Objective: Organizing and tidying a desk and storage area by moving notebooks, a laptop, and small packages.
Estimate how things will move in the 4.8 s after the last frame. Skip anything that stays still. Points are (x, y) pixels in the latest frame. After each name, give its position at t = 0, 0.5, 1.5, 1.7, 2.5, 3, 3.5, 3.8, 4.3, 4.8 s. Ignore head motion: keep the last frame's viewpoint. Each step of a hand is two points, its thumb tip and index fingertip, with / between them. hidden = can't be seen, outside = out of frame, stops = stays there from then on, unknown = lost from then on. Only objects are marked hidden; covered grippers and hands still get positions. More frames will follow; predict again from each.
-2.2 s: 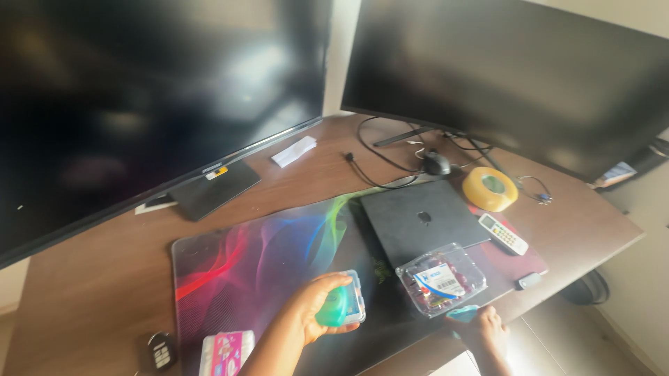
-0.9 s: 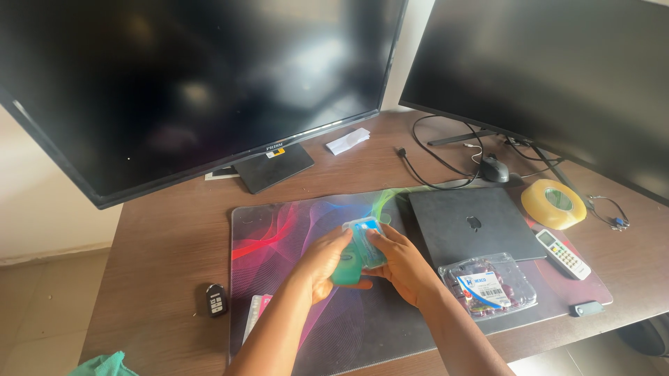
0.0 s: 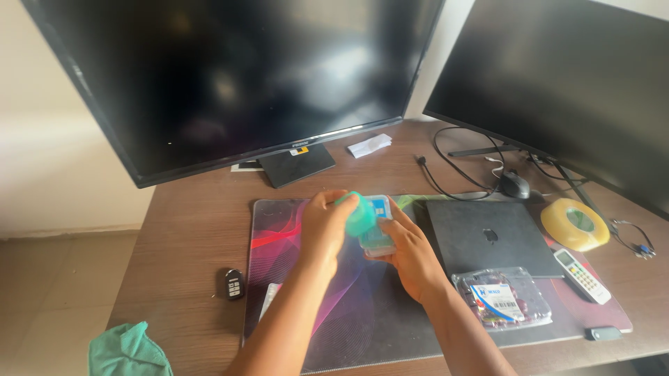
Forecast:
small green plastic case: (358, 214) (328, 230) outside outside hidden hidden hidden hidden hidden hidden
small clear box with blue label: (377, 227) (331, 242) outside outside hidden hidden hidden hidden hidden hidden
left hand: (352, 198)/(346, 193) (319, 216)/(317, 202) outside unknown
right hand: (385, 221)/(381, 198) (327, 224)/(329, 197) outside unknown

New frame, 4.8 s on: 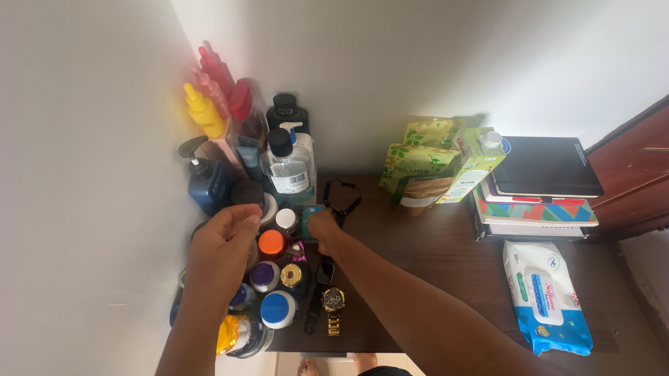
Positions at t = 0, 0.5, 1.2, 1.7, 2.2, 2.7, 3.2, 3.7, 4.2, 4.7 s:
left hand: (253, 218)/(256, 213) (263, 213)/(274, 209) (581, 345)/(601, 364) unknown
right hand: (311, 221)/(322, 219) (318, 210)/(323, 207) outside unknown

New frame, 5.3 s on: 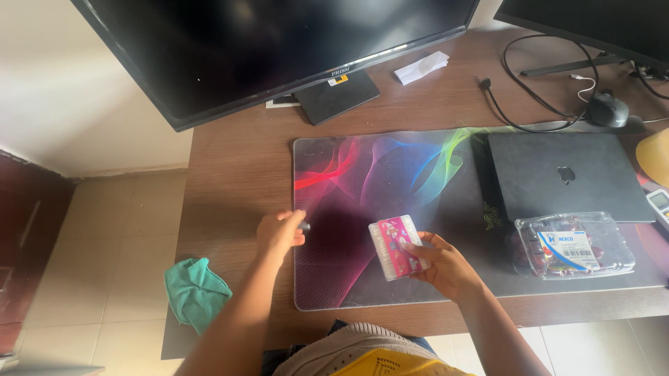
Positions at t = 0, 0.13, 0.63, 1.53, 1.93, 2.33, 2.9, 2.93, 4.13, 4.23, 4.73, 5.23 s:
pink cotton swab box: (398, 248) (393, 247) (379, 242) outside outside outside outside outside outside outside outside outside
black car key fob: (302, 226) (298, 228) (326, 189) outside outside outside outside outside outside outside outside outside
left hand: (300, 216)/(298, 217) (303, 221)/(299, 221) (323, 193)/(328, 184) outside outside outside outside outside outside outside outside outside
right hand: (411, 242)/(413, 236) (404, 244)/(407, 234) (393, 245)/(401, 232) outside outside outside outside outside outside outside outside outside

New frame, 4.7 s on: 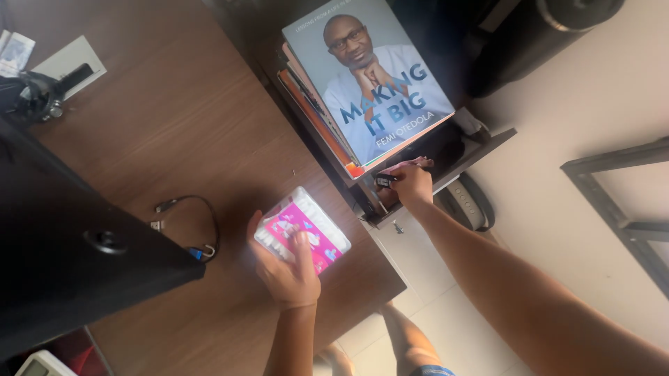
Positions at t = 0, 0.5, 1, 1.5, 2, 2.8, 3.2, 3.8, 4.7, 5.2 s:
pink cotton swab box: (303, 234) (302, 234) (304, 232) (308, 232) (300, 234) (299, 238) (300, 238) (305, 239) (307, 233) (269, 228)
top drawer with lock and silver handle: (443, 178) (443, 178) (440, 169) hidden hidden (413, 150) stops
middle drawer with silver handle: hidden hidden hidden (428, 176) (421, 176) (421, 157) (399, 166) (410, 189) stops
bunch of black-headed drawer keys: (397, 228) (397, 228) (397, 228) (397, 228) (397, 228) (397, 228) (382, 215) (361, 198) (366, 186) (359, 186)
left hand: (299, 233)/(256, 214) (304, 236)/(261, 210) (311, 236)/(298, 228) (313, 237)/(301, 229) (308, 239)/(289, 225) (313, 248)/(307, 244) (308, 252)/(303, 238) (313, 248)/(304, 233) (313, 239)/(297, 223) (269, 243)/(214, 242)
right hand: (391, 185)/(393, 173) (397, 174)/(396, 166) (431, 167)/(399, 175) (393, 159)/(382, 166) (421, 158)/(411, 193) (417, 163)/(386, 161) (410, 160)/(379, 148) (369, 181)/(362, 187) (360, 194)/(367, 181) (359, 187)/(364, 191)

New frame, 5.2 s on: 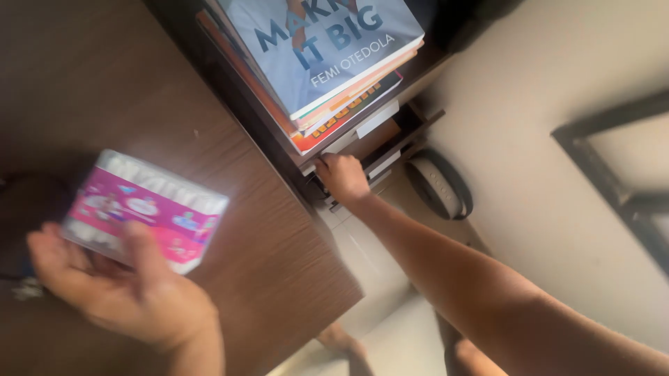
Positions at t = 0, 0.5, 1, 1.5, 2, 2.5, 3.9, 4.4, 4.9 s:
top drawer with lock and silver handle: (376, 119) (376, 119) (402, 113) (393, 117) (396, 113) (396, 114) (379, 124) stops
middle drawer with silver handle: (384, 161) (387, 152) (413, 158) (399, 166) (389, 150) (370, 139) hidden hidden (367, 147)
bunch of black-headed drawer keys: (319, 166) (324, 176) hidden hidden hidden hidden (322, 170) (345, 159) (344, 161)
right hand: (315, 164)/(322, 170) (394, 133)/(394, 127) (411, 109)/(400, 110) (423, 144)/(418, 143) (416, 137)/(387, 156) (387, 122)/(393, 161) (393, 95)/(362, 98) (390, 106)/(359, 114) (395, 109)/(372, 123)

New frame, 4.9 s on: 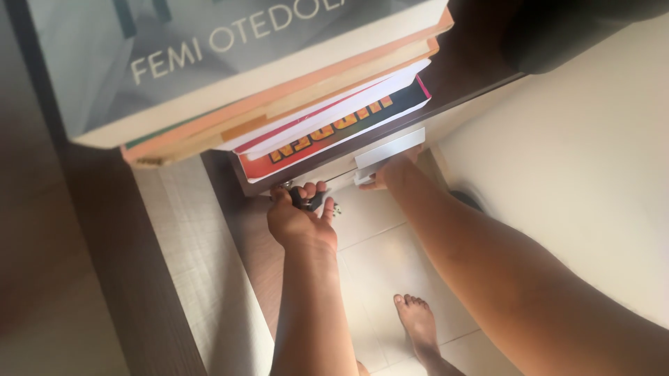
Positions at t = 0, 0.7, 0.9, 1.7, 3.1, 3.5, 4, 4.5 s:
top drawer with lock and silver handle: (389, 148) (385, 156) (392, 164) (388, 144) stops
middle drawer with silver handle: (368, 175) (376, 189) (376, 189) (387, 194) (374, 168) (380, 170) (373, 167) (371, 163)
bottom drawer with silver handle: (377, 201) (377, 201) (377, 201) (377, 201) (377, 201) (373, 206) (351, 189) (349, 185)
bunch of black-headed drawer keys: (304, 197) (290, 222) (290, 222) (287, 206) (302, 209) (305, 222) (303, 218) (304, 209)
left hand: (273, 191)/(294, 189) (295, 233)/(296, 226) (320, 267)/(319, 258) (303, 199)/(280, 191) (282, 182)/(303, 194) (286, 186)/(303, 197) (285, 184)/(305, 203) (283, 188)/(286, 186)
right hand: (416, 133)/(384, 145) (403, 156)/(395, 158) (401, 161)/(389, 161) (400, 150)/(385, 158) (399, 155)/(393, 145) (401, 170)/(378, 181) (403, 156)/(374, 152) (403, 152)/(378, 158)

